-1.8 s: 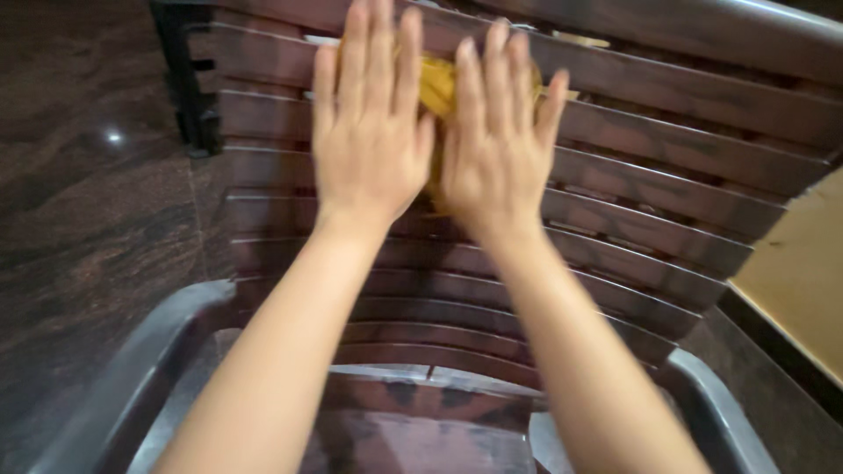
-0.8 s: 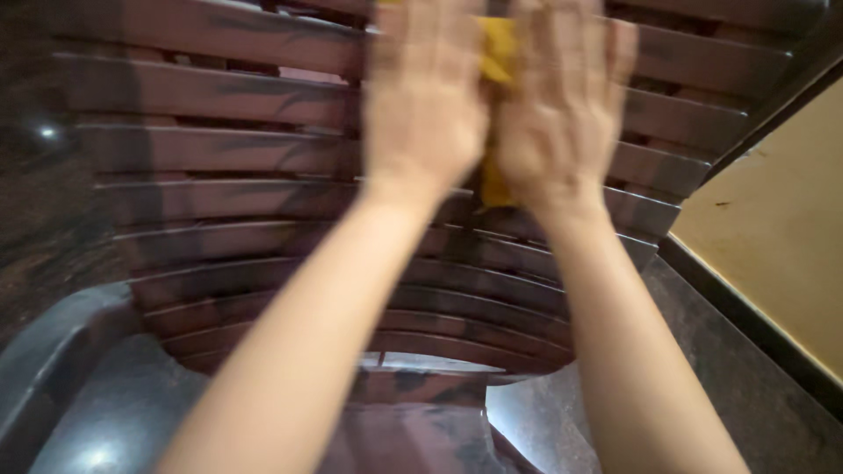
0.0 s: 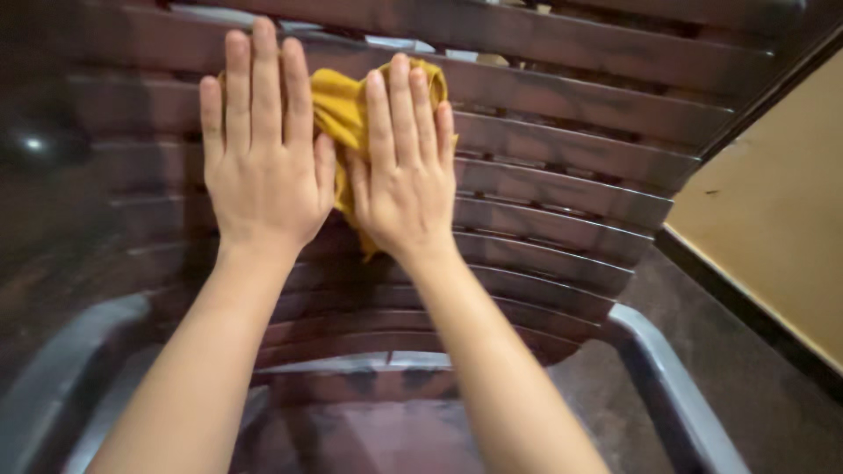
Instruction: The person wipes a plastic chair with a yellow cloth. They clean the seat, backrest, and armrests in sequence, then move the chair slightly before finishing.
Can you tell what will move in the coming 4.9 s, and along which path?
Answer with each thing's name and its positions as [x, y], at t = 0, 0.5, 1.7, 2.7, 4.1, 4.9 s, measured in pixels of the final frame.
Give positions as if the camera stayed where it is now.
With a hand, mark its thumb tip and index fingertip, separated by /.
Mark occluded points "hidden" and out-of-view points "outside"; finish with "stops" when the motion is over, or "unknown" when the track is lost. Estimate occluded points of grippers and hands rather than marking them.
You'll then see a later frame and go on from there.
yellow cloth: [342, 125] [288, 191] [335, 3] [558, 123] [484, 226] [297, 273]
left hand: [325, 140]/[286, 59] [272, 197]/[222, 130] [312, 15]/outside [536, 151]/[534, 69] [470, 249]/[466, 195] [300, 293]/[253, 261]
right hand: [358, 154]/[383, 86] [311, 213]/[325, 157] [359, 16]/outside [558, 153]/[613, 89] [488, 245]/[536, 196] [317, 288]/[325, 240]

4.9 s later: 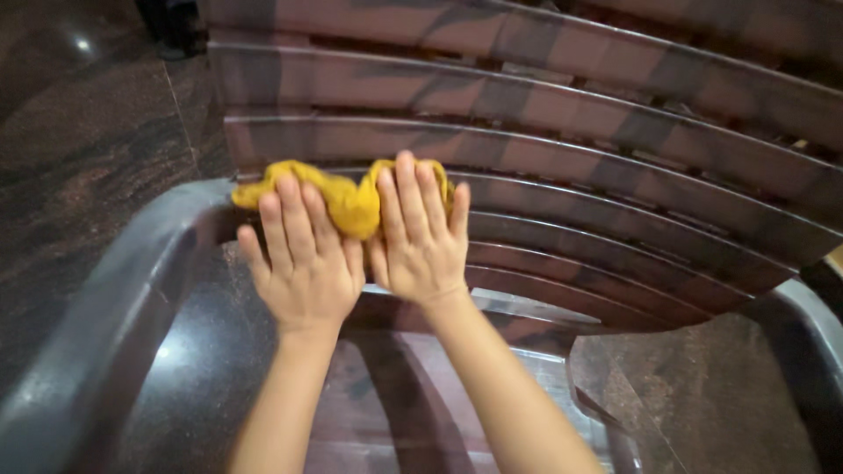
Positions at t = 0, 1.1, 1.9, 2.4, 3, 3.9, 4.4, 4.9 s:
yellow cloth: [350, 204] [566, 243] [563, 255] [580, 247] [588, 196] [463, 133] [701, 172] [490, 16]
left hand: [349, 227]/[301, 183] [538, 264]/[543, 216] [522, 274]/[520, 232] [534, 267]/[547, 224] [530, 212]/[554, 161] [440, 148]/[389, 68] [634, 191]/[678, 118] [462, 28]/outside
right hand: [371, 224]/[388, 168] [567, 270]/[616, 228] [578, 282]/[628, 238] [585, 270]/[648, 233] [597, 225]/[658, 177] [496, 159]/[537, 73] [705, 191]/[811, 133] [516, 25]/outside

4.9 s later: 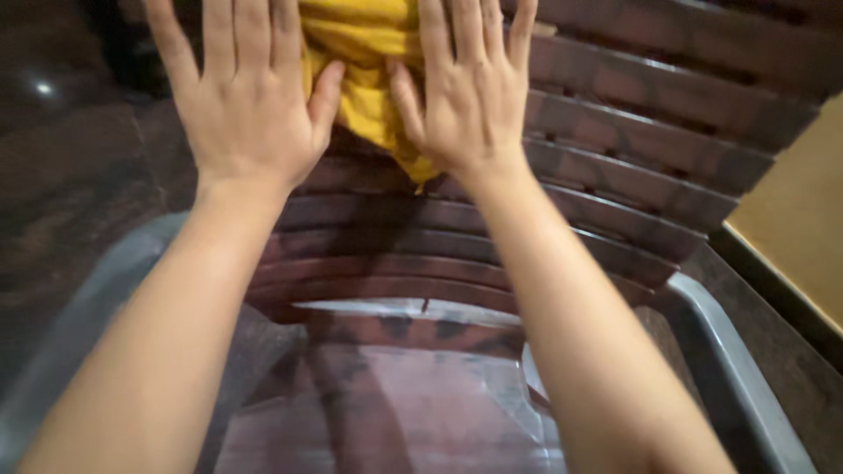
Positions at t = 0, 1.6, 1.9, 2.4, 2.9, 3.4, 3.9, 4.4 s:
yellow cloth: [369, 59] outside [220, 23] outside outside outside outside outside
left hand: [341, 70]/outside outside outside outside outside outside outside outside
right hand: [396, 65]/outside [164, 1]/outside [205, 36]/outside outside outside outside outside outside

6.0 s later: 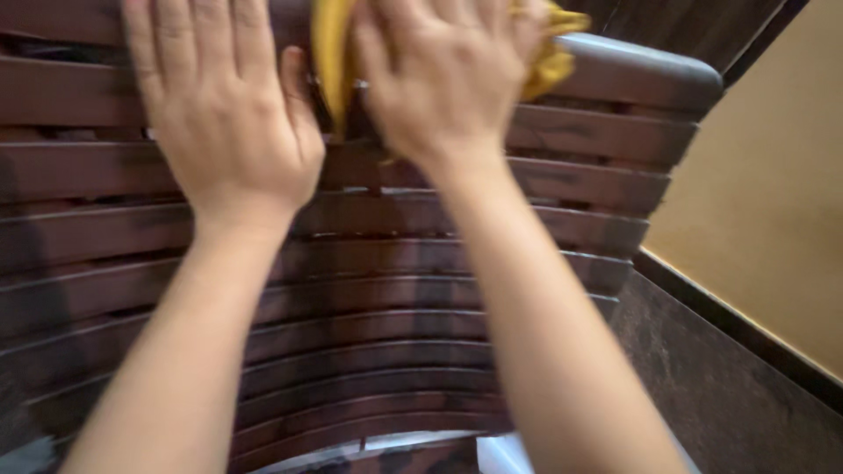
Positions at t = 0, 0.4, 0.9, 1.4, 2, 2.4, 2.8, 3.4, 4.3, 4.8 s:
yellow cloth: hidden [628, 66] [535, 76] [542, 119] [426, 92] [609, 103] [477, 101] [573, 73] [361, 103] [311, 87]
left hand: [294, 38]/outside [283, 40]/outside [272, 52]/outside [284, 56]/[253, 7] [282, 64]/[243, 2] [268, 63]/outside [264, 57]/outside [266, 53]/outside outside outside

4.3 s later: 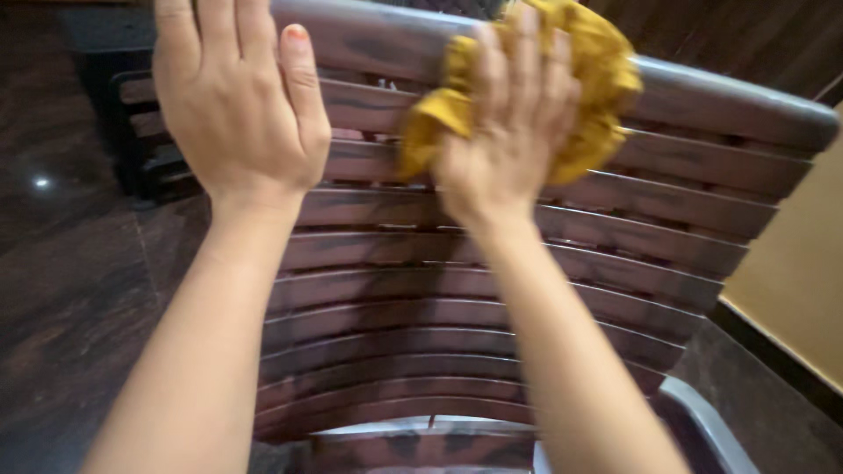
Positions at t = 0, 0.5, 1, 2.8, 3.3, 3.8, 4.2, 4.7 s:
yellow cloth: [533, 92] [499, 73] [375, 38] hidden [686, 142] [555, 194] [505, 162] [418, 226]
left hand: [287, 39]/outside [291, 67]/outside [288, 73]/outside unknown
right hand: [461, 99]/[495, 33] [464, 73]/[462, 17] [280, 36]/outside unknown

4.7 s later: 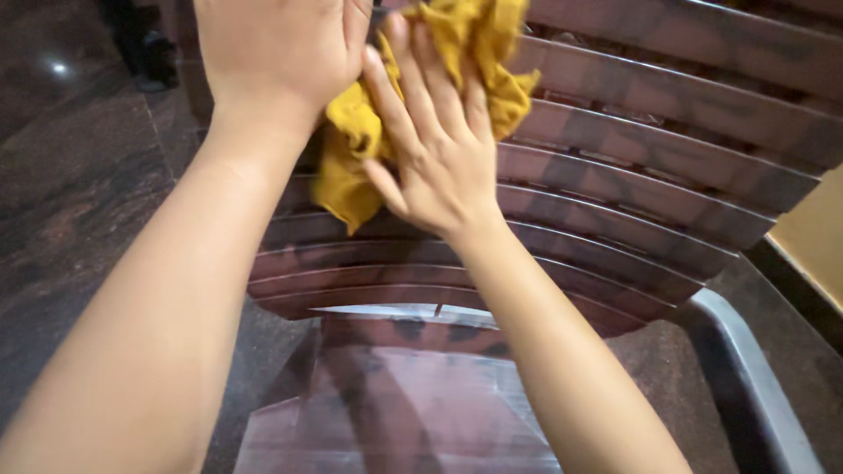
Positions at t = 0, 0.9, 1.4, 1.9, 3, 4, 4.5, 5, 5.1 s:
yellow cloth: [415, 105] [397, 92] [327, 128] [387, 93] [635, 167] [628, 147] [638, 123] [808, 105] [791, 134]
right hand: [370, 139]/[393, 32] [320, 154]/[319, 59] [319, 152]/[335, 75] [387, 57]/[408, 5] [622, 192]/[651, 140] [612, 177]/[663, 119] [670, 105]/[697, 67] outside [778, 169]/outside

